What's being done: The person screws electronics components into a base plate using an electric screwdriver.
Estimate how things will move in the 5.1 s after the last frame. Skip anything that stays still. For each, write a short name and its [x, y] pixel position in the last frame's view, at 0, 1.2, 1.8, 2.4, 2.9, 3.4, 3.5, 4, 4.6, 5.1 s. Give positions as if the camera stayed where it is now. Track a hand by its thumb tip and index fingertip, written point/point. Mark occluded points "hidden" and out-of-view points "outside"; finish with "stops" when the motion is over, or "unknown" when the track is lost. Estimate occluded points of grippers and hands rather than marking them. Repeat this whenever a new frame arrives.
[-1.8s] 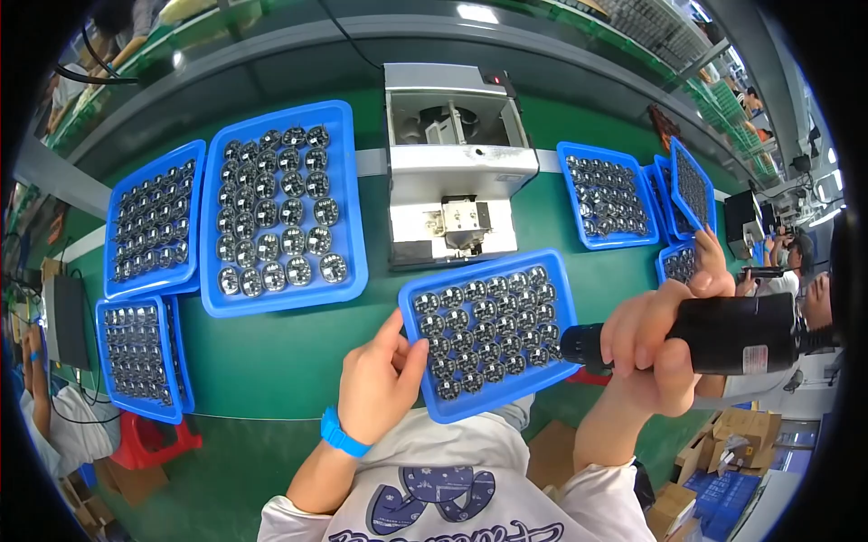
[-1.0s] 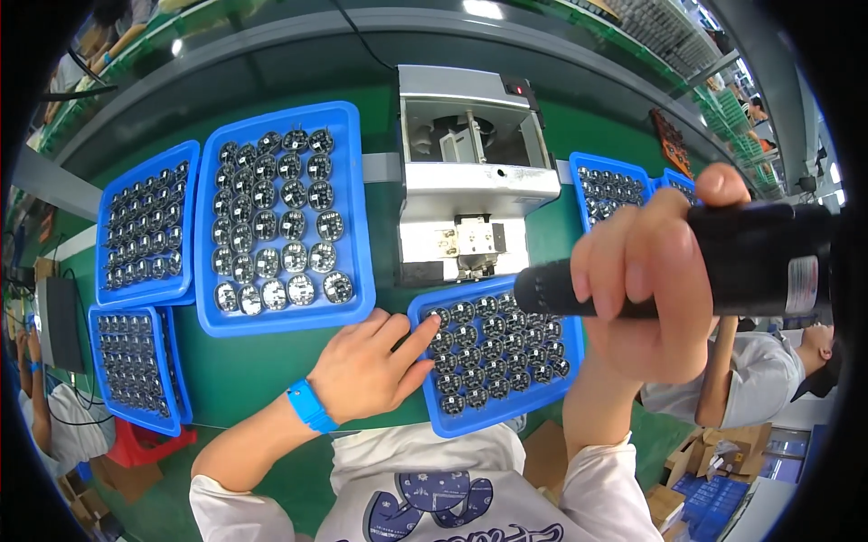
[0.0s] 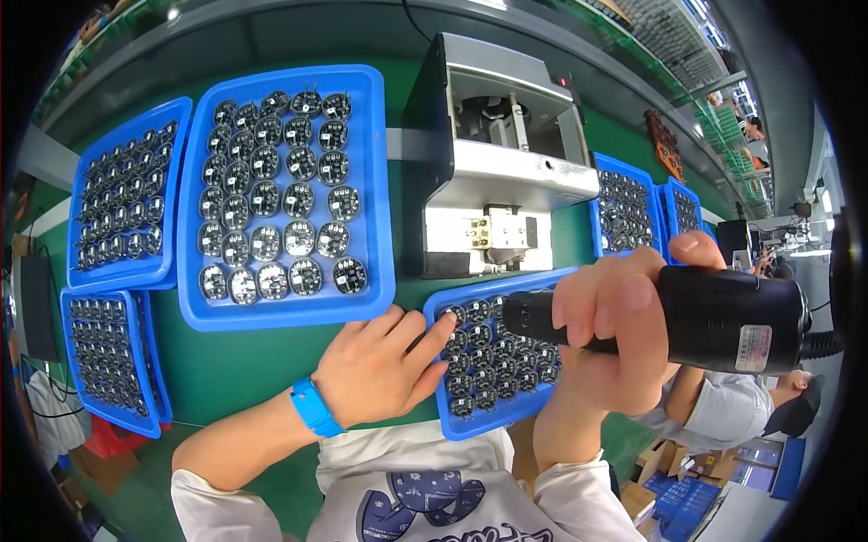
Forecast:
black electric screwdriver: [671, 317] [591, 321] [593, 312] [679, 230] [592, 334] [581, 332] [581, 332] [569, 345] [579, 349] [713, 337]
left hand: [434, 368]/[452, 321] [437, 370]/[452, 324] [439, 363]/[449, 318] [425, 353]/[441, 318] [423, 350]/[449, 314] [424, 352]/[449, 315] [425, 351]/[449, 315] [424, 349]/[448, 313] [421, 349]/[449, 315] [426, 368]/[457, 326]
right hand: [638, 276]/[683, 212] [541, 284]/[591, 241] [528, 276]/[563, 264] [646, 211]/[675, 158] [533, 308]/[595, 268] [518, 304]/[584, 267] [519, 303]/[584, 267] [514, 321]/[576, 291] [508, 326]/[559, 296] [714, 317]/[732, 275]

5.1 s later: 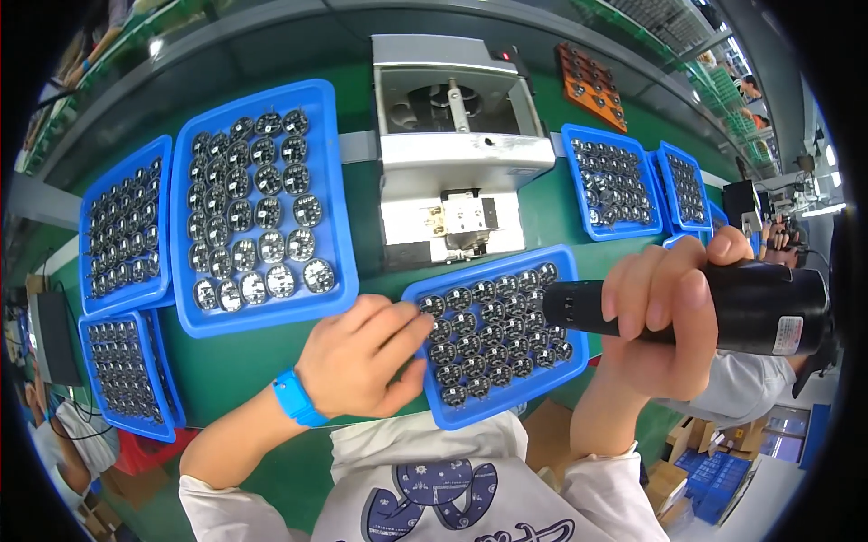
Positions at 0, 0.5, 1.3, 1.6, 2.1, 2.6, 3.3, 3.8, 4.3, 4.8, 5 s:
black electric screwdriver: [698, 308] [696, 293] [652, 170] [657, 250] [597, 284] [577, 295] [636, 182] [596, 317] [572, 309] stops
left hand: [413, 359]/[437, 315] [435, 364]/[442, 337] [435, 342]/[447, 325] [431, 344]/[446, 326] [429, 349]/[449, 324] [430, 349]/[449, 324] [416, 336]/[446, 301] [419, 339]/[448, 297] [420, 340]/[445, 300] [420, 335]/[445, 301] [413, 335]/[441, 298]
right hand: [697, 283]/[715, 232] [678, 276]/[695, 225] [566, 167]/[627, 105] [573, 221]/[626, 174] [522, 249]/[571, 223] [506, 259]/[545, 239] [526, 149]/[581, 102] [530, 285]/[588, 250] [509, 274]/[562, 246] [503, 278]/[549, 262] [519, 277]/[561, 249]

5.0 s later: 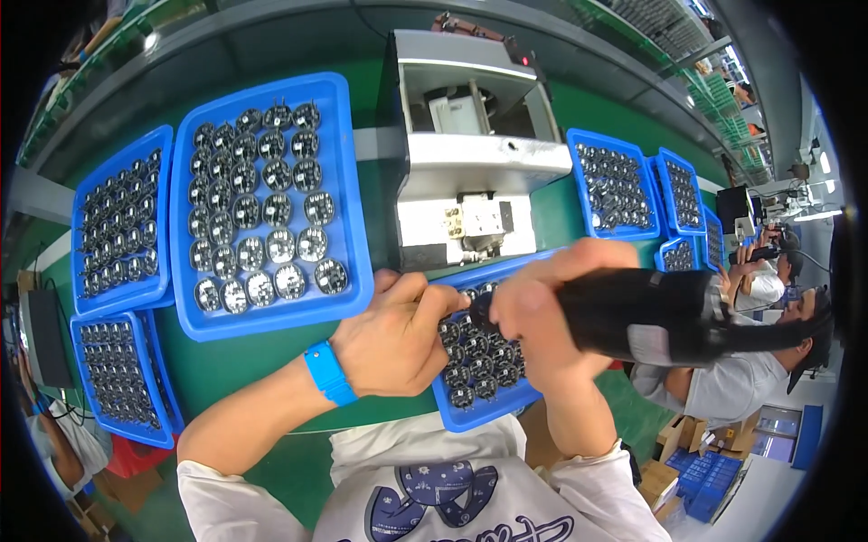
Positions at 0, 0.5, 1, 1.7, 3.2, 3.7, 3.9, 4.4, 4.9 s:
black electric screwdriver: [597, 312] [666, 207] [645, 278] [619, 273] [626, 294] [616, 297] [616, 302] [722, 268] [705, 274]
left hand: [423, 336]/[453, 300] [431, 345]/[464, 305] [456, 351]/[480, 316] [455, 347]/[477, 312] [457, 342]/[487, 289] [456, 343]/[486, 294] [448, 341]/[477, 307] [461, 344]/[487, 292] [458, 344]/[486, 293]
right hand: [545, 282]/[587, 255] [584, 176]/[639, 131] [593, 242]/[636, 222] [555, 246]/[593, 225] [571, 263]/[616, 239] [561, 266]/[607, 246] [551, 270]/[598, 254] [651, 217]/[700, 143] [646, 225]/[686, 191]

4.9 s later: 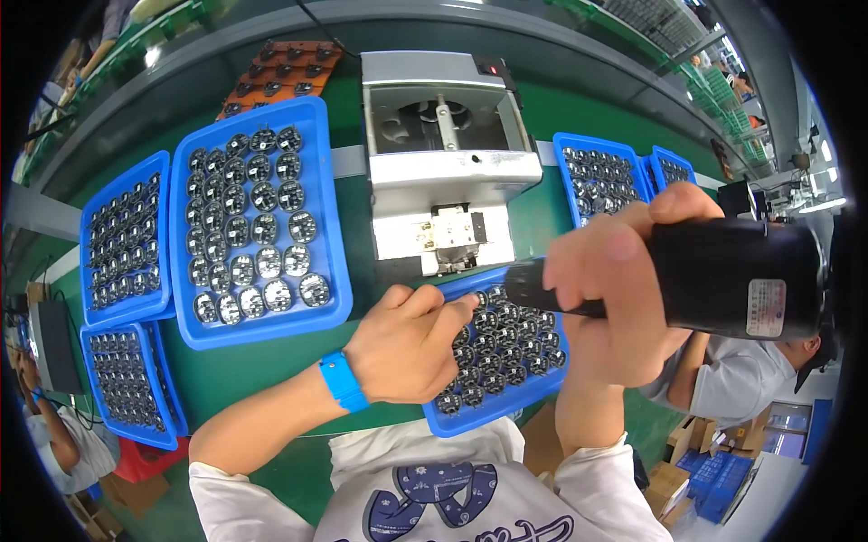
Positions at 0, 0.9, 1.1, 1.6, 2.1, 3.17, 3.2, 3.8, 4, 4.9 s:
black electric screwdriver: [671, 278] [650, 273] [721, 210] [734, 213] [600, 161] [631, 263] [631, 263] [608, 261] [612, 270] [663, 219]
left hand: [442, 352]/[466, 303] [457, 351]/[486, 309] [463, 350]/[488, 308] [466, 347]/[490, 302] [471, 350]/[492, 305] [463, 350]/[489, 305] [463, 351]/[489, 305] [461, 347]/[489, 301] [463, 346]/[491, 301] [468, 348]/[488, 301]
right hand: [604, 230]/[647, 190] [624, 242]/[654, 209] [768, 171]/[769, 134] [744, 163]/[742, 100] [481, 156]/[521, 106] [581, 237]/[615, 210] [580, 236]/[614, 208] [552, 242]/[577, 222] [555, 239]/[582, 218] [578, 180]/[616, 130]

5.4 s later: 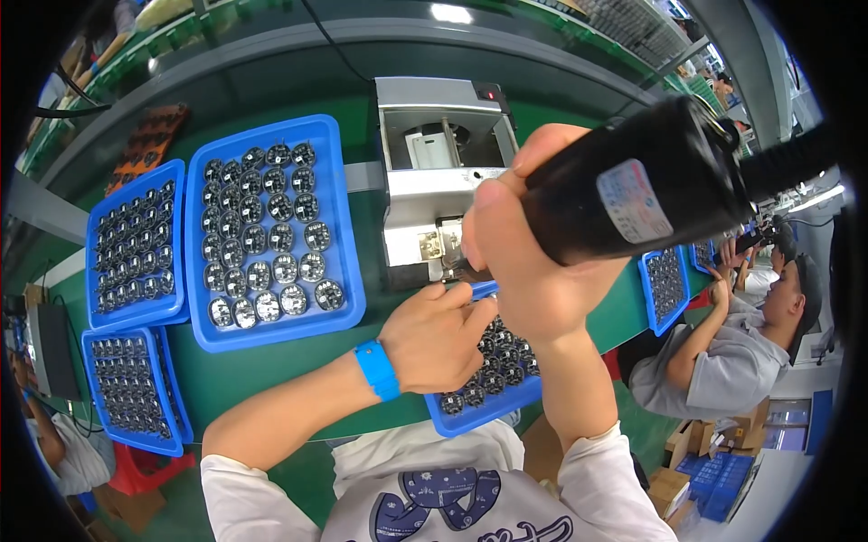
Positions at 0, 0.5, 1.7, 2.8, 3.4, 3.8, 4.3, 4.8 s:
black electric screwdriver: [590, 201] [666, 293] [613, 278] [658, 311] [669, 341] [673, 348] [676, 343] [666, 343]
left hand: [471, 351]/[485, 311] [461, 344]/[493, 302] [457, 346]/[490, 301] [484, 349]/[495, 304] [491, 354]/[504, 330] [491, 351]/[505, 336] [496, 358]/[509, 346] [509, 374]/[522, 339]
right hand: [493, 186]/[530, 145] [630, 264]/[667, 222] [574, 258]/[599, 232] [638, 291]/[662, 255] [656, 322]/[676, 297] [658, 331]/[688, 293] [688, 331]/[709, 291] [675, 331]/[697, 288]

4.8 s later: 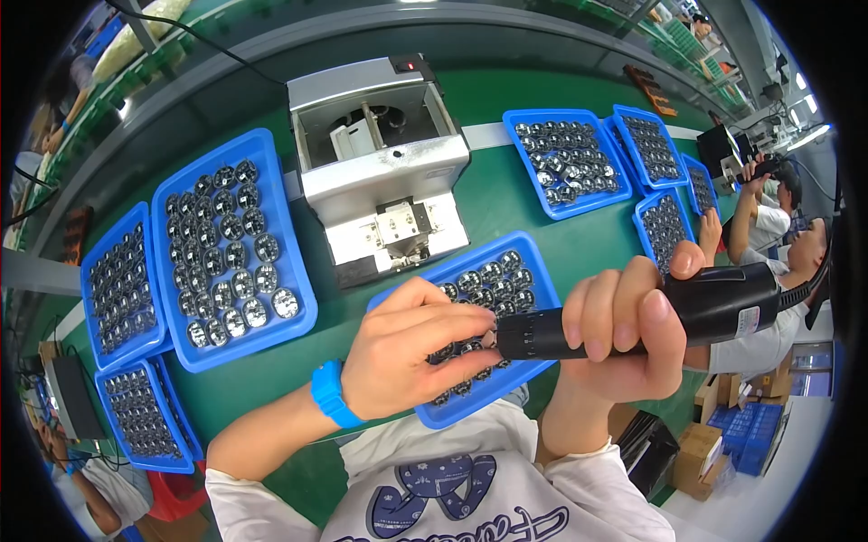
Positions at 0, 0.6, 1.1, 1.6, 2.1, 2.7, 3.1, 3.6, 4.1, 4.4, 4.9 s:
black electric screwdriver: [651, 317] [647, 314] [615, 250] [573, 243] [565, 266] [643, 261] [622, 193] [503, 142] [653, 224] [628, 219] [688, 264]
left hand: [483, 360]/[489, 323] [481, 357]/[490, 322] [422, 335]/[452, 297] [431, 338]/[457, 288] [434, 340]/[454, 291] [440, 334]/[454, 285] [448, 340]/[458, 288] [448, 338]/[456, 291] [431, 340]/[463, 285] [445, 340]/[480, 296] [494, 310]/[482, 271]
right hand: [660, 302]/[684, 245] [657, 296]/[680, 240] [564, 228]/[598, 185] [514, 229]/[543, 195] [505, 244]/[531, 217] [601, 234]/[620, 170] [562, 157]/[572, 51] [407, 146]/[433, 96] [606, 192]/[635, 150] [573, 197]/[606, 165] [682, 242]/[698, 190]

